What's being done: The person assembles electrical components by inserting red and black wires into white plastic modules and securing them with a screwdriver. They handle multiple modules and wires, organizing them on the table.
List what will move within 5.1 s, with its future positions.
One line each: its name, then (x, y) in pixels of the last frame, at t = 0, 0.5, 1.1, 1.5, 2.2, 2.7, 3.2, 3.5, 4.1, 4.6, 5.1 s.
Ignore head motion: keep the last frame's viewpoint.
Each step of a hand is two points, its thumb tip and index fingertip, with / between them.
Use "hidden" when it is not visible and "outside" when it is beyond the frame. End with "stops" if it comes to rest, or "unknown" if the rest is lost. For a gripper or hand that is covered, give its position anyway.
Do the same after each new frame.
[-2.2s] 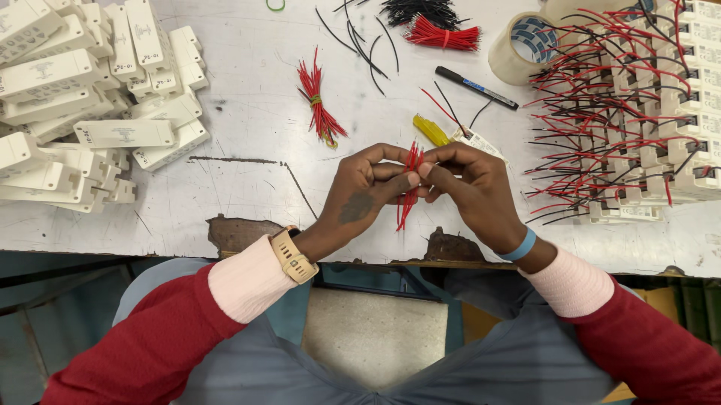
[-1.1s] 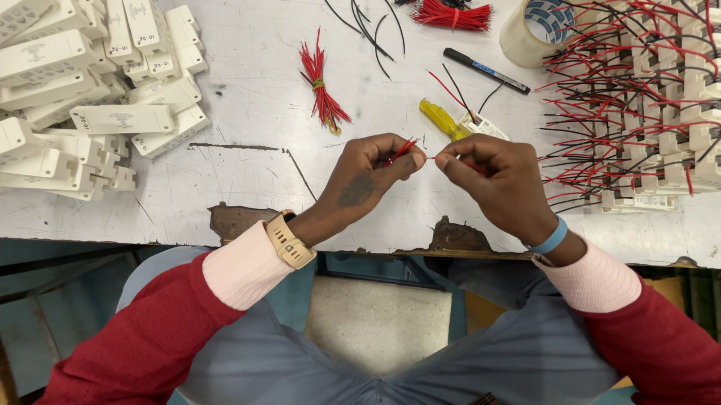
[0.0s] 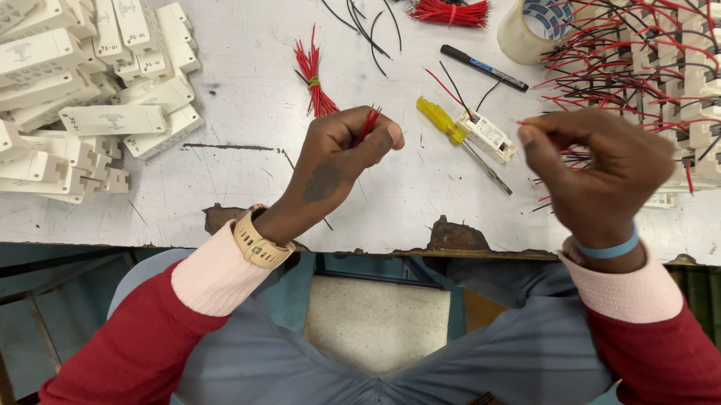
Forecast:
small bunch of loose red wires: (365, 129) (400, 168) (406, 168) (402, 173) (409, 169) (380, 158) (391, 124) stops
white module with red and black wires: (488, 136) (488, 136) (488, 136) (488, 136) (488, 136) (488, 136) (473, 138) (475, 133) outside outside outside
red wire bundle with yellow band: (313, 82) (313, 82) (313, 82) (313, 82) (313, 82) (313, 82) (313, 82) (313, 82) (343, 64) (363, 61) (367, 63)
left hand: (395, 136)/(396, 153) (436, 171)/(441, 162) (437, 174)/(447, 169) (434, 177)/(437, 179) (425, 183)/(422, 177) (394, 130)/(387, 108) (356, 106)/(355, 61) (324, 86)/(334, 61) (341, 119)/(339, 86) (349, 122)/(350, 87) (354, 126)/(352, 86)
right hand: (524, 122)/(528, 127) (471, 162)/(483, 155) (457, 176)/(467, 171) (454, 184)/(454, 181) (448, 180)/(432, 190) (432, 147)/(423, 141) (452, 138)/(449, 100) (467, 143)/(481, 104) outside outside (709, 216)/outside

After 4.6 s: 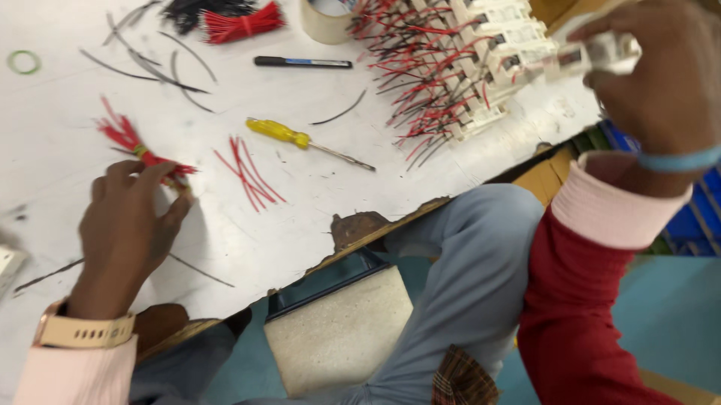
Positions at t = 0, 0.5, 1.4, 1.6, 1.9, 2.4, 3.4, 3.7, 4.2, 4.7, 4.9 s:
white module with red and black wires: (591, 54) (499, 131) (501, 119) (498, 121) (496, 120) (491, 118) (449, 136) stops
red wire bundle with yellow band: (141, 151) (151, 148) (144, 150) (143, 151) (144, 152) (144, 151) (169, 157) (164, 164) (162, 155) stops
left hand: (188, 200)/(170, 168) (196, 201)/(173, 165) (203, 203)/(178, 166) (203, 204)/(178, 166) (204, 204)/(178, 166) (205, 207)/(176, 166) (156, 191)/(154, 173) (146, 199)/(146, 183) outside outside outside
right hand: (582, 87)/(572, 51) (509, 140)/(503, 118) (514, 123)/(515, 125) (514, 124)/(513, 126) (514, 124)/(513, 124) (502, 124)/(510, 120) (299, 203)/(289, 173) (287, 207)/(269, 177) (293, 209)/(266, 173) (291, 218)/(267, 182) (292, 218)/(267, 182)

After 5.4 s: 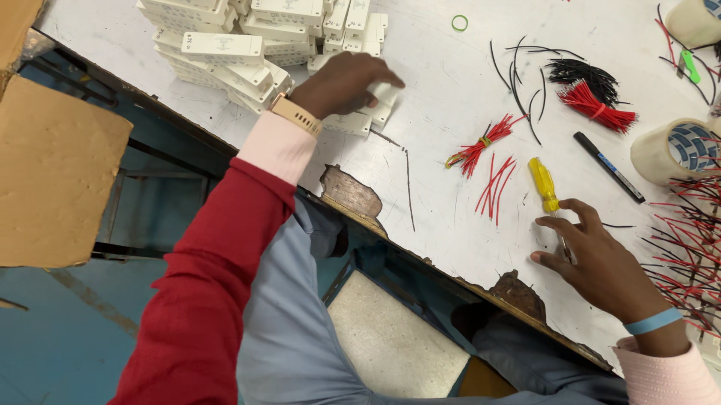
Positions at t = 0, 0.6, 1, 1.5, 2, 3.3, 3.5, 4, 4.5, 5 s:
small bunch of loose red wires: (496, 187) (496, 187) (496, 187) (496, 187) (496, 187) (507, 163) (510, 163) (511, 167) (463, 158) (463, 182)
yellow-handled screwdriver: (551, 207) (551, 207) (551, 207) (551, 207) (551, 207) (526, 205) (520, 202) (527, 211) (530, 215) (635, 160)
white plastic module: (385, 94) (419, 88) (520, 184) (499, 226) (507, 212) (510, 206) stops
white plastic module: (379, 113) (414, 104) (507, 197) (493, 242) (503, 227) stops
white plastic module: (348, 124) (404, 132) (500, 225) (497, 266) (498, 245) stops
left hand: (378, 106)/(401, 82) (401, 167)/(448, 67) (498, 254)/(522, 166) (455, 283)/(498, 197) (479, 264)/(511, 184) (502, 165)/(502, 162) (501, 168)/(501, 163) (501, 176)/(498, 169) (478, 146)/(472, 149) (474, 192)/(468, 185)
right hand: (529, 258)/(537, 221) (529, 252)/(539, 213) (488, 252)/(529, 181) (492, 287)/(507, 217) (482, 271)/(511, 203) (527, 205)/(546, 197) (532, 203)/(539, 201) (547, 208)/(548, 205) (545, 212)/(550, 212) (640, 162)/(644, 157)

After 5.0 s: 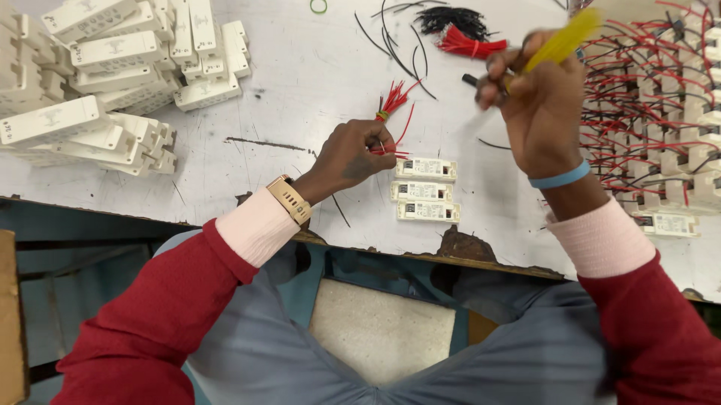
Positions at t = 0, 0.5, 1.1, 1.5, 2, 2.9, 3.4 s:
small bunch of loose red wires: (385, 150) (389, 149) (392, 148) (392, 147) (378, 121) (384, 170) (388, 172)
yellow-handled screwdriver: (530, 65) (474, 114) (460, 116) (459, 117) (489, 114) (441, 143) (443, 143)
left hand: (393, 160)/(385, 155) (397, 166)/(389, 161) (399, 165)/(391, 162) (401, 163)/(391, 162) (396, 134)/(396, 133) (393, 191)/(386, 186) (401, 190)/(392, 187)
right hand: (521, 78)/(524, 71) (466, 82)/(480, 112) (447, 91)/(469, 116) (444, 99)/(460, 122) (483, 86)/(496, 113) (430, 133)/(451, 154) (432, 132)/(453, 151)

